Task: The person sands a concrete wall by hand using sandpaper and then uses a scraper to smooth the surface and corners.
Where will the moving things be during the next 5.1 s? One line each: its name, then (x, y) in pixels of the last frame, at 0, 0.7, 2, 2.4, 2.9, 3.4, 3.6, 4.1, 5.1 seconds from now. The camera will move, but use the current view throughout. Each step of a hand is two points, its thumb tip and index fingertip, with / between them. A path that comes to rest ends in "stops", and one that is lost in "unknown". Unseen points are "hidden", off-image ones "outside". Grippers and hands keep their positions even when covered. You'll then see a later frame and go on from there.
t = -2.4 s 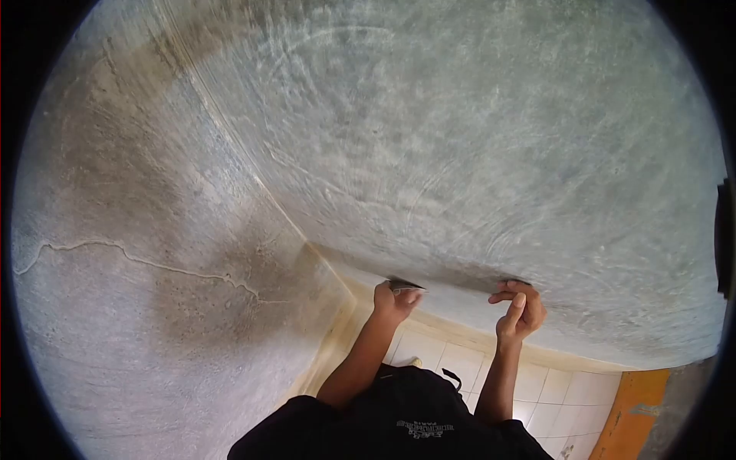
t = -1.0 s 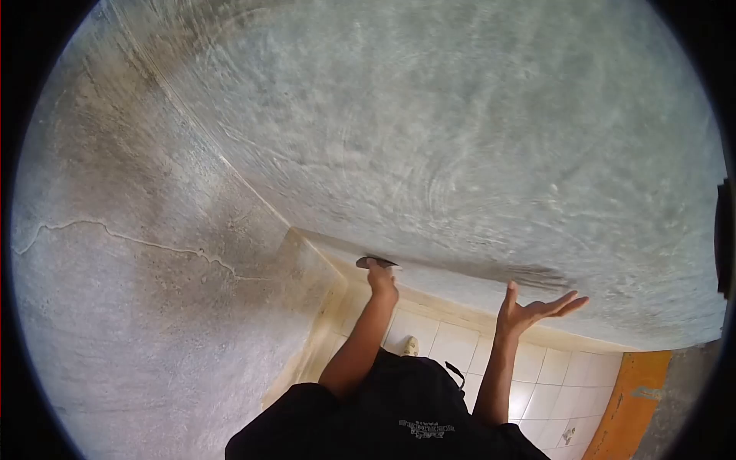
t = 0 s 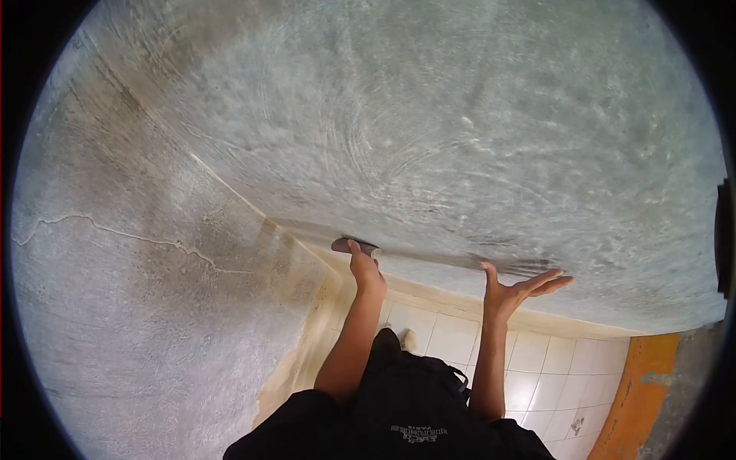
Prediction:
folded reddish-brown sandpaper: (354, 245) (380, 255) (355, 243) (365, 245) (374, 243) (373, 244) (365, 242) (411, 262) (417, 263)
left hand: (361, 243)/(365, 242) (375, 251)/(387, 245) (361, 237)/(372, 232) (367, 242)/(378, 237) (374, 241)/(380, 234) (370, 240)/(380, 233) (374, 241)/(383, 237) (394, 256)/(399, 250) (403, 259)/(403, 250)
right hand: (481, 263)/(562, 270) (506, 278)/(561, 267) (509, 276)/(558, 268) (508, 275)/(559, 267) stops

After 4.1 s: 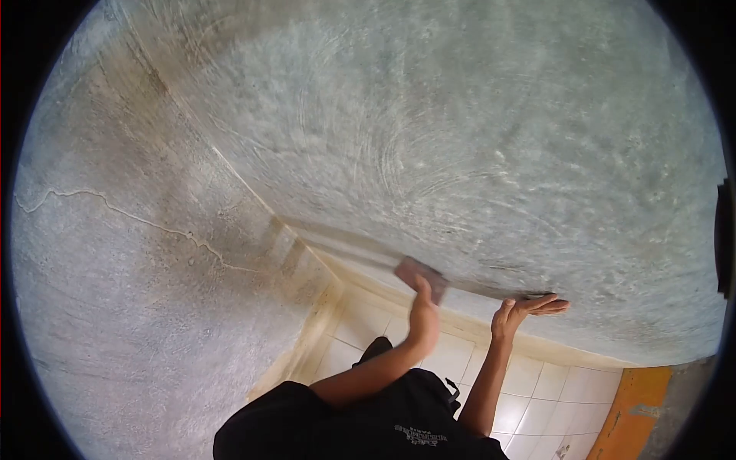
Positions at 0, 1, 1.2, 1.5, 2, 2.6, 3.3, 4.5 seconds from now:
folded reddish-brown sandpaper: (421, 278) (427, 280) (383, 262) (375, 261) (378, 257) (375, 255) (406, 276) (440, 283)
left hand: (405, 271)/(410, 266) (415, 275)/(413, 266) (392, 260)/(402, 259) (381, 256)/(396, 254) (367, 258)/(378, 250) (365, 250)/(383, 244) (406, 278)/(413, 275) (450, 292)/(454, 290)

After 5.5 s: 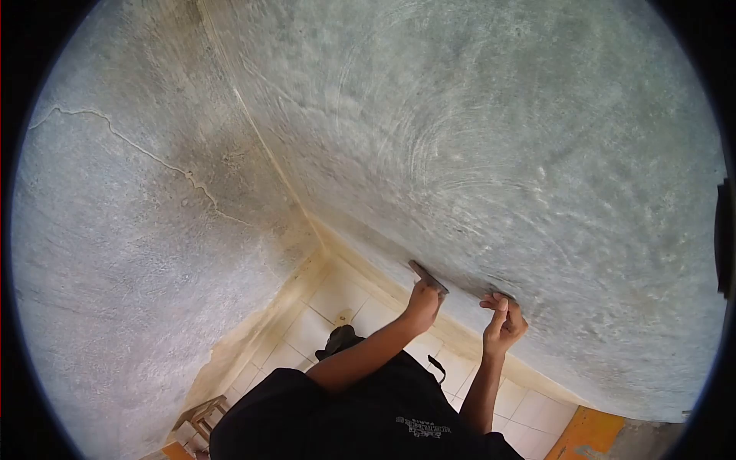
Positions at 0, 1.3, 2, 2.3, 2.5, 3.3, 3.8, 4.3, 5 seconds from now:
folded reddish-brown sandpaper: (428, 277) (401, 253) (390, 243) (392, 244) (402, 253) (414, 261) (414, 264) (391, 241) (417, 268)
left hand: (437, 287)/(441, 276) (416, 265)/(411, 252) (411, 255)/(417, 255) (417, 258)/(419, 251) (419, 263)/(424, 260) (423, 268)/(425, 261) (419, 265)/(423, 258) (413, 258)/(417, 249) (427, 271)/(430, 265)

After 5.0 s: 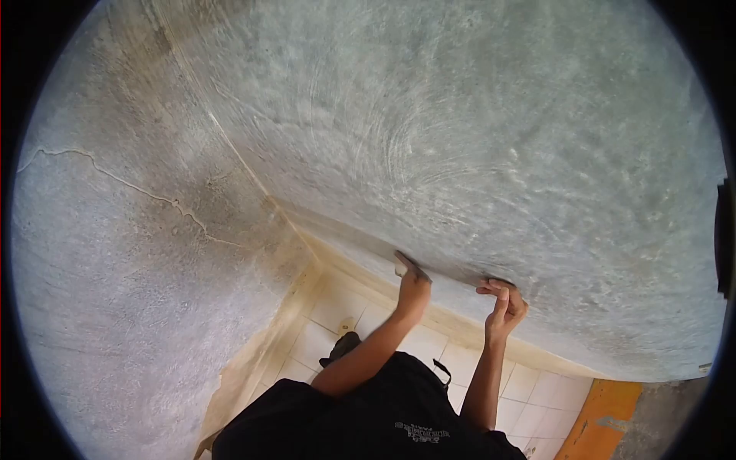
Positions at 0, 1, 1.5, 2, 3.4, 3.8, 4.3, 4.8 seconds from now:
folded reddish-brown sandpaper: (409, 266) (397, 255) (354, 233) (336, 213) (331, 221) (318, 213) (275, 192) (297, 197)
left hand: (420, 267)/(422, 261) (401, 257)/(377, 240) (379, 253)/(357, 228) (365, 240)/(340, 211) (345, 232)/(323, 211) (326, 223)/(309, 200) (302, 209)/(297, 194) (313, 218)/(307, 203)
right hand: (504, 288)/(492, 283) (505, 285)/(490, 283) (508, 287)/(491, 283) (512, 291)/(493, 283) (512, 289)/(488, 283) (476, 280)/(471, 273) (382, 239)/(450, 239) (381, 242)/(449, 238)

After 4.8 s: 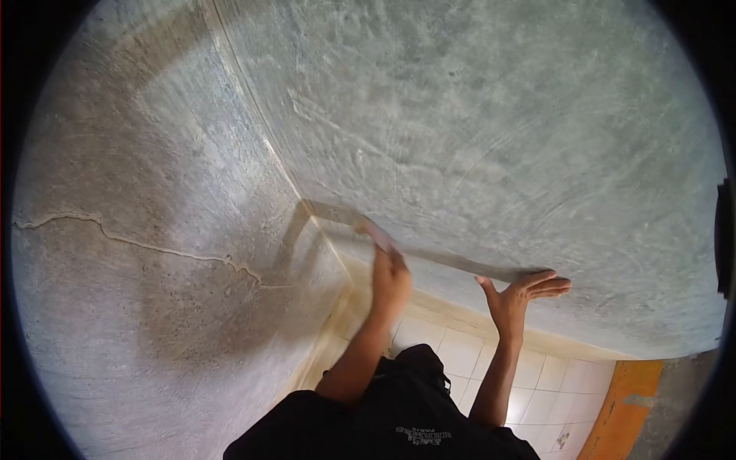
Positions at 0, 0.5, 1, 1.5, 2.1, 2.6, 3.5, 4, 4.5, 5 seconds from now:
folded reddish-brown sandpaper: (376, 235) (372, 238) (354, 234) (359, 231) (333, 210) (320, 184) (301, 46) outside outside hidden
left hand: (401, 258)/(385, 240) (394, 252)/(371, 228) (384, 248)/(359, 225) (380, 250)/(354, 226) (358, 215)/(330, 202) (350, 195)/(321, 179) (371, 92)/(323, 65) outside outside unknown
right hand: (480, 278)/(555, 273) (492, 274)/(557, 275) (492, 274)/(557, 275) (487, 274)/(557, 275) (491, 276)/(556, 276) (497, 277)/(556, 275) (505, 279)/(554, 275) stops

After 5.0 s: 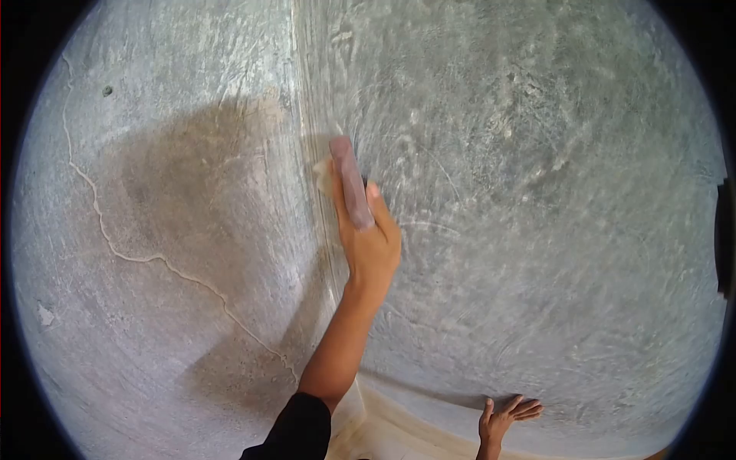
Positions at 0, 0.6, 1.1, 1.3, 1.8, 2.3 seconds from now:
folded reddish-brown sandpaper: (346, 178) (380, 180) (367, 249) (388, 228) (425, 243) (417, 277)
left hand: (379, 180)/(343, 148) (407, 210)/(384, 167) (397, 252)/(379, 220) (427, 259)/(410, 223) (439, 272)/(422, 230) (441, 291)/(428, 251)

